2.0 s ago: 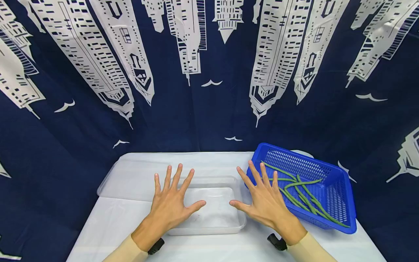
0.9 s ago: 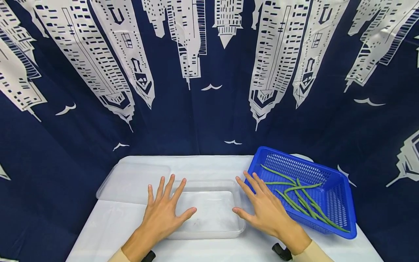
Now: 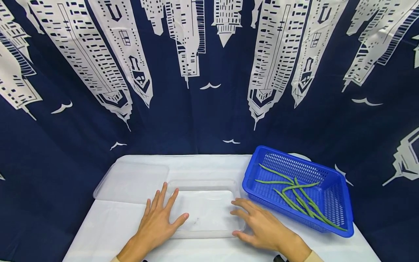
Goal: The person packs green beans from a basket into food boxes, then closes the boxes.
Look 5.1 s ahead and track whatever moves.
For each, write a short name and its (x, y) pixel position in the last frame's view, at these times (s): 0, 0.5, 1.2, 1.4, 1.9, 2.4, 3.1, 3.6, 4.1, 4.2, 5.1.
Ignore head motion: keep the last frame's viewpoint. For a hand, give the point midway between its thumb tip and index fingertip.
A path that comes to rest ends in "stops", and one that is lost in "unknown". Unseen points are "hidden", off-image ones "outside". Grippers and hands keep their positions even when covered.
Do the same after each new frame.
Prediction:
green bean: (280, 174) (280, 174) (280, 174) (280, 174) (280, 174) (280, 174) (276, 175) (278, 171) (279, 165) (278, 165) (243, 174)
right hand: (236, 222) (247, 205) (277, 175) (278, 173) (277, 172) (277, 174) (278, 175) (281, 171) (279, 163) (278, 163) (244, 171)

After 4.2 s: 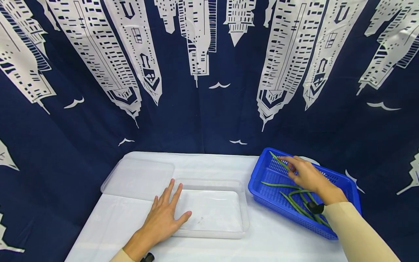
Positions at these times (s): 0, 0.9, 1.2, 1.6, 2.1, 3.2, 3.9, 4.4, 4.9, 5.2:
green bean: (287, 167) (251, 176) (234, 182) (218, 189) (201, 197) (187, 206) (183, 210) stops
right hand: (287, 166) (252, 172) (235, 178) (219, 185) (201, 193) (187, 201) (194, 194) (204, 185) (225, 177) (245, 171)

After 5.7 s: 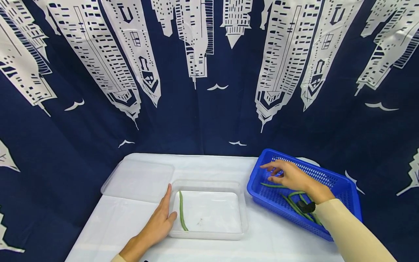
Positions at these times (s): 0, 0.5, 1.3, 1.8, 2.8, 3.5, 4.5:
green bean: (280, 186) (280, 186) (281, 186) (282, 187) (280, 177) (270, 173) (244, 180)
right hand: (269, 174) (276, 181) (281, 187) (282, 188) (279, 177) (270, 173) (243, 176)

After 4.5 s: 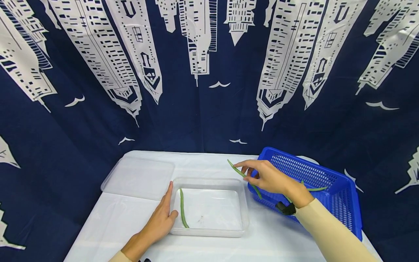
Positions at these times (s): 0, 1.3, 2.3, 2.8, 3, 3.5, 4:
green bean: (247, 178) (212, 191) (196, 207) (192, 208) stops
right hand: (244, 174) (209, 184) (194, 197) (191, 197) (191, 197) (195, 193) (210, 186)

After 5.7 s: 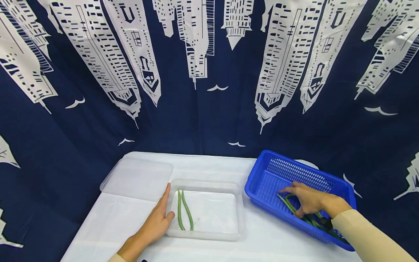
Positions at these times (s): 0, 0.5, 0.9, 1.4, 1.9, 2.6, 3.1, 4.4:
green bean: hidden hidden (302, 193) (303, 194) (304, 193) (295, 184) (280, 180) (232, 189)
right hand: (292, 205) (297, 204) (300, 193) (304, 191) (305, 186) (293, 176) (280, 173) (232, 182)

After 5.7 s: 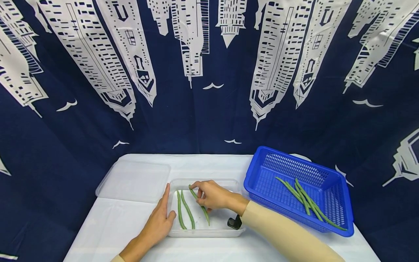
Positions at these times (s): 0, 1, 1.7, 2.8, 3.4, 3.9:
green bean: (202, 204) (194, 210) stops
right hand: (198, 195) (191, 199) (195, 191) (257, 171) (290, 175) unknown

